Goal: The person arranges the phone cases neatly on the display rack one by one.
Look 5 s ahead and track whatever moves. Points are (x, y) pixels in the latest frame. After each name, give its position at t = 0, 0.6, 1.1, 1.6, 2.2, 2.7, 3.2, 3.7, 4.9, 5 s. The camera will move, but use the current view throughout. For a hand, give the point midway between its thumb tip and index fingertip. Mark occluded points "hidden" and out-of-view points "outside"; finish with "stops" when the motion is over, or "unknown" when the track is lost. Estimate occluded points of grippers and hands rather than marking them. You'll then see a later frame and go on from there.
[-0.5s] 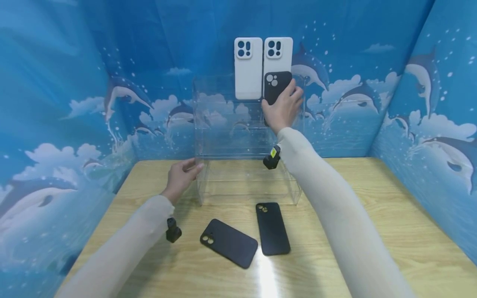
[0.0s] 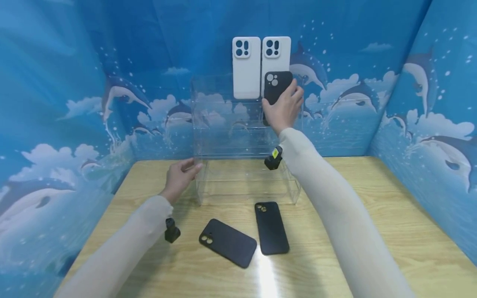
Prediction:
right hand: (280, 87) (279, 89) (275, 105) (276, 141) (276, 191) (272, 205) (265, 216) (264, 223) (267, 222) (270, 220)

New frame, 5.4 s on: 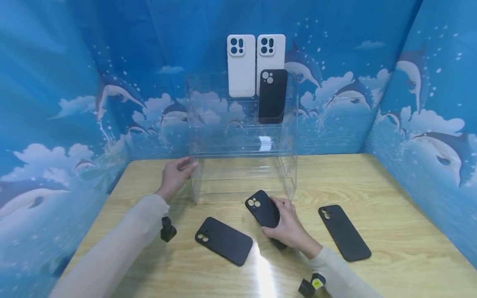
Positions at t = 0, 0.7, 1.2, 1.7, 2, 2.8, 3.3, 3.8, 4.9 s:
black phone case with diagonal lens holes: (268, 219) (261, 192) (254, 172) (251, 150) (251, 135) (252, 106) (251, 93) (249, 92) (243, 98)
right hand: (265, 211) (258, 186) (252, 165) (250, 143) (249, 129) (251, 98) (252, 85) (249, 82) (243, 92)

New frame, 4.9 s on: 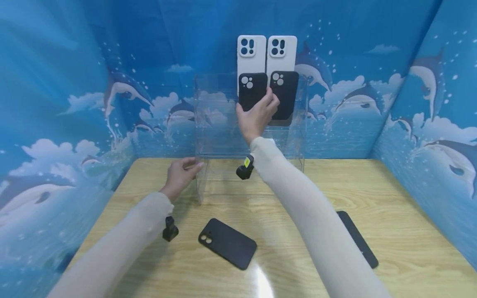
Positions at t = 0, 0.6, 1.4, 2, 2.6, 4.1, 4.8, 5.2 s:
right hand: (252, 93) (254, 92) (253, 96) (249, 104) (249, 131) (334, 210) (343, 228) (343, 226)

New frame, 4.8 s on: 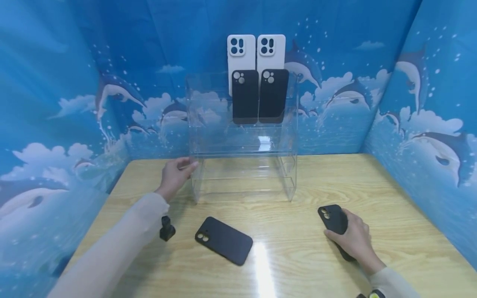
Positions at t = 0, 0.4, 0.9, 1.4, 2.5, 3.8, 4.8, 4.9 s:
black phone case with vertical lens holes: (342, 233) (341, 233) (338, 225) (326, 204) (288, 167) (270, 112) (270, 125) (270, 125)
right hand: (335, 221) (336, 219) (334, 211) (326, 189) (289, 151) (272, 96) (271, 110) (271, 110)

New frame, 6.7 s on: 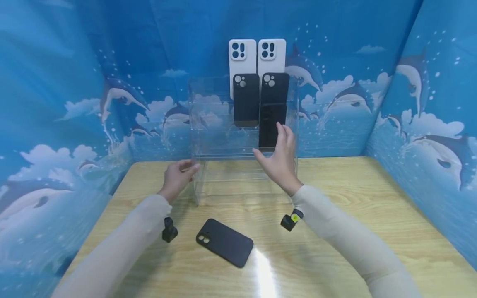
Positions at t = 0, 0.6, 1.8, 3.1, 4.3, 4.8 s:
black phone case with vertical lens holes: (225, 243) (225, 243) (225, 242) (230, 229) (245, 156) (247, 131)
right hand: (266, 135) (245, 184) (218, 239) (229, 227) (245, 150) (246, 124)

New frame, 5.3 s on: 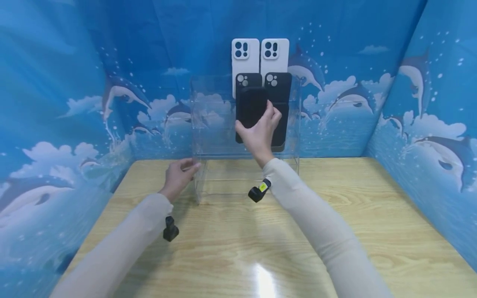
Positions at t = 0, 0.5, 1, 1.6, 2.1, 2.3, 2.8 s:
black phone case with vertical lens holes: (251, 115) (250, 123) (249, 129) stops
right hand: (251, 108) (250, 115) (250, 122) (251, 122) (250, 127) (250, 128) (252, 137)

